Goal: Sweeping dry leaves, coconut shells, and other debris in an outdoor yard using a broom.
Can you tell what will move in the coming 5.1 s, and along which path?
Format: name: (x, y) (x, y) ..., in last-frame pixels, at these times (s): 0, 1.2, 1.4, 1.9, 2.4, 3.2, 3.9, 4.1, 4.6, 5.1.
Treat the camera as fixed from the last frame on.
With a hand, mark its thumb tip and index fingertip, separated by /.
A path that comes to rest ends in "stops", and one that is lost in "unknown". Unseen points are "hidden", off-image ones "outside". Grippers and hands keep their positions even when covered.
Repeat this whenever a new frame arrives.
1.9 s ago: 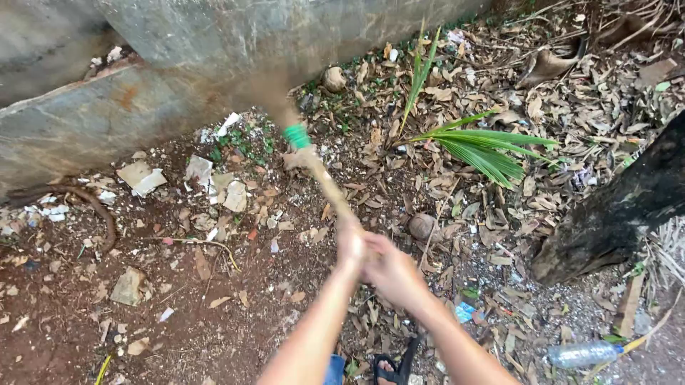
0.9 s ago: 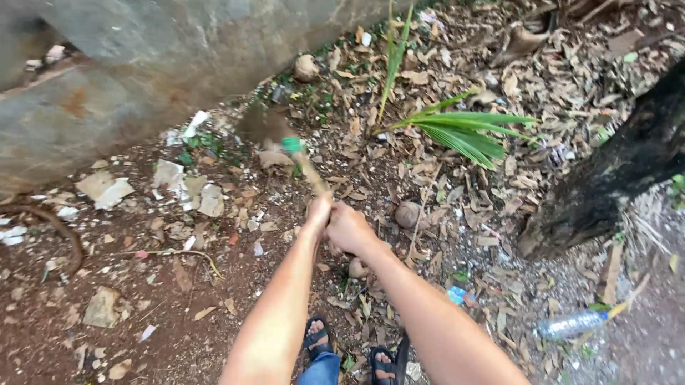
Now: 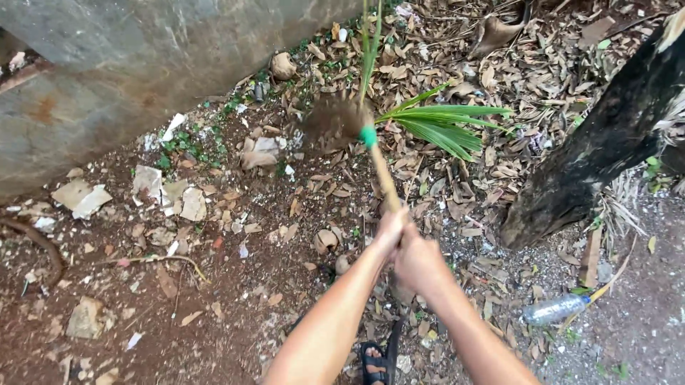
stick broom with green band: (380, 167) (390, 158) (331, 223) (417, 150) (346, 217) (336, 210) (299, 277) (358, 258) (318, 299) (442, 261)
left hand: (407, 206)/(406, 208) (436, 213)/(433, 218) (391, 243)/(387, 242) (453, 227)/(444, 219) (388, 245)/(388, 246) (373, 262)/(370, 259) (356, 293)/(357, 296) (410, 300)/(415, 306) (379, 329)/(368, 318) (489, 329)/(472, 320)
right hand: (395, 248)/(402, 229) (453, 266)/(451, 233) (424, 292)/(406, 261) (463, 281)/(460, 245) (398, 278)/(392, 268) (365, 297)/(370, 270) (385, 344)/(366, 309) (423, 348)/(414, 319) outside/(394, 346) outside/(501, 353)

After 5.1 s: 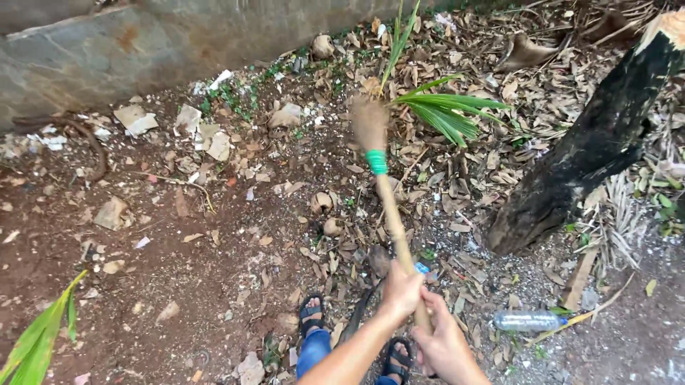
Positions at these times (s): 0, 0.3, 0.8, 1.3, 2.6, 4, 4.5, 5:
stick broom with green band: (390, 205) (326, 211) (532, 165) (488, 181) (306, 327) (313, 324) (379, 331) (352, 377)
left hand: (421, 276)/(410, 267) (367, 252)/(368, 260) (534, 237)/(521, 231) (507, 289)/(492, 263) (361, 342)/(363, 341) (354, 382)/(352, 377) outside/(399, 384) outside
right hand: (413, 328)/(421, 293) (377, 294)/(372, 265) (528, 276)/(539, 246) (491, 355)/(513, 314) outside/(383, 383) outside outside outside

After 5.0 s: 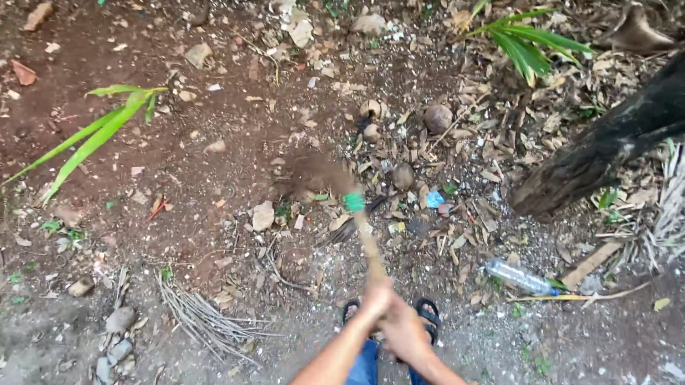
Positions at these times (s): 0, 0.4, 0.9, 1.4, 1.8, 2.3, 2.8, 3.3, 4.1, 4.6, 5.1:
stick broom with green band: (364, 230) (412, 190) (462, 235) (359, 264) (382, 293) (418, 252) (372, 313) (385, 300) (481, 227) (391, 249) (535, 191)
left hand: (387, 279)/(387, 281) (447, 265)/(436, 254) (485, 294)/(478, 301) (415, 310)/(411, 308) (417, 320)/(419, 322) (475, 303)/(470, 300) (407, 333)/(407, 334) (437, 320)/(435, 323) (507, 275)/(484, 271) (440, 282)/(434, 283) (574, 260)/(553, 256)
right hand: (377, 318)/(377, 303) (449, 322)/(458, 279) (488, 343)/(485, 312) (453, 369)/(431, 330) (437, 375)/(427, 359) (517, 373)/(497, 322) outside (473, 372)/(454, 350) (523, 328)/(513, 302) (473, 327)/(456, 301) (594, 324)/(591, 279)

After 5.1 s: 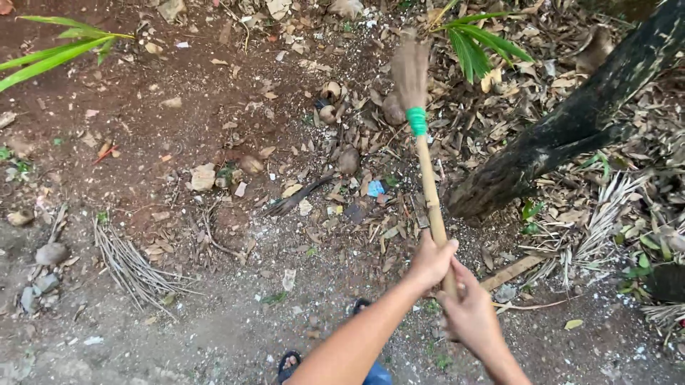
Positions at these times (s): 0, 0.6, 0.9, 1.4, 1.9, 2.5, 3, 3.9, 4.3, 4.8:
stick broom with green band: (427, 171) (379, 243) (466, 171) (369, 190) (454, 195) (343, 209) (366, 244) (373, 233) (458, 205) (409, 165)
small dark brown coconut: (348, 159) (348, 159) (348, 159) (348, 159) (348, 159) (348, 159) (348, 159) (348, 159) (408, 129) (438, 121)
left hand: (453, 242)/(440, 238) (407, 268)/(417, 281) (478, 208)/(479, 221) (410, 239)/(414, 241) (468, 240)/(468, 249) (385, 253)/(387, 259) (384, 287)/(381, 290) (396, 286)/(398, 289) (462, 267)/(460, 264) (433, 226)/(426, 230)
right hand: (441, 295)/(453, 257) (432, 323)/(425, 297) (471, 271)/(488, 244) (441, 305)/(437, 269) (459, 305)/(475, 278) (408, 311)/(410, 305) (386, 321)/(385, 336) (402, 302)/(392, 324) (463, 294)/(444, 310) (425, 275)/(422, 290)

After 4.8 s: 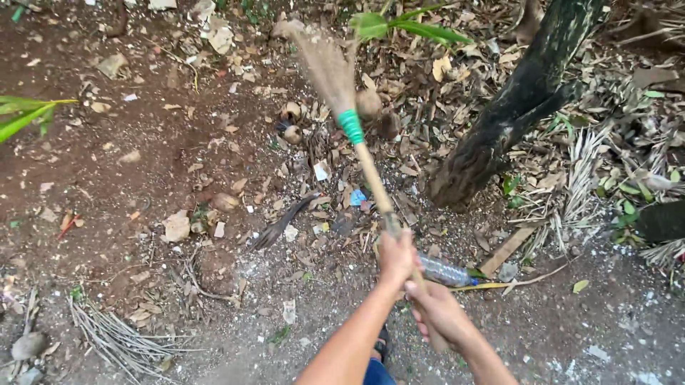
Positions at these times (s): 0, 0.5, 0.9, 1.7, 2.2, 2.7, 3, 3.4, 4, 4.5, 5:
stick broom with green band: (370, 174) (405, 205) (507, 137) (289, 217) (439, 264) (419, 243) (332, 319) (437, 268) (350, 318) (494, 235) (281, 366)
small dark brown coconut: (389, 125) (386, 138) (432, 96) (352, 204) stops
large round brown coconut: (368, 103) (368, 103) (425, 75) (351, 108) stops
left hand: (408, 230)/(403, 235) (419, 239)/(428, 256) (499, 188)/(495, 200) (333, 249)/(342, 259) (476, 302)/(487, 317) (455, 293)/(476, 303) (373, 323)/(394, 325) (456, 290)/(472, 299) (406, 308)/(399, 305) (529, 280)/(509, 260) (349, 351)/(344, 347)
right hand: (410, 283)/(411, 299) (426, 270)/(422, 286) (489, 224)/(477, 239) (361, 314)/(368, 319) (483, 368)/outside outside/(516, 382) (444, 380)/(450, 379) (509, 366)/(509, 349) (456, 358)/(433, 333) (542, 339)/(533, 327) outside/(353, 372)

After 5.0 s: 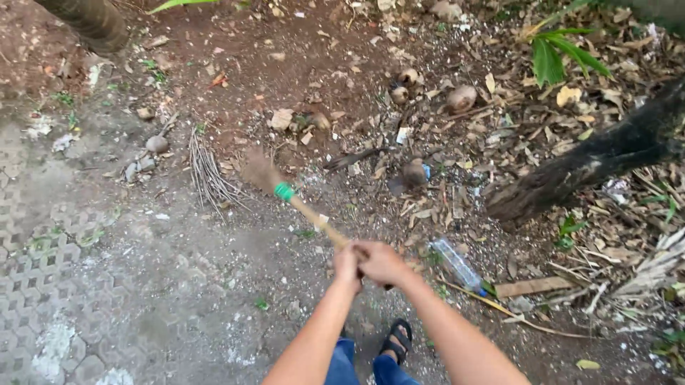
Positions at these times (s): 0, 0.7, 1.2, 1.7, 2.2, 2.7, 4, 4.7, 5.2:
stick broom with green band: (306, 212) (362, 157) (408, 181) (418, 135) (501, 160) (476, 143) (590, 164) (507, 162) (632, 165)
white paper scrap: (404, 135) (404, 135) (401, 123) (467, 106) (467, 106) (467, 106) (654, 22) (665, 18) hidden
left hand: (353, 243)/(351, 240) (389, 213)/(389, 202) (423, 223)/(425, 223) (455, 195)/(442, 179) (511, 224)/(510, 213) (507, 199)/(506, 192) (611, 213)/(608, 210) (544, 198)/(531, 194) outside/(639, 199)
right hand: (359, 261)/(350, 243) (379, 227)/(381, 212) (409, 225)/(409, 221) (453, 203)/(454, 192) (505, 226)/(504, 224) (519, 213)/(515, 196) (617, 223)/(612, 232) (564, 211)/(548, 207) outside

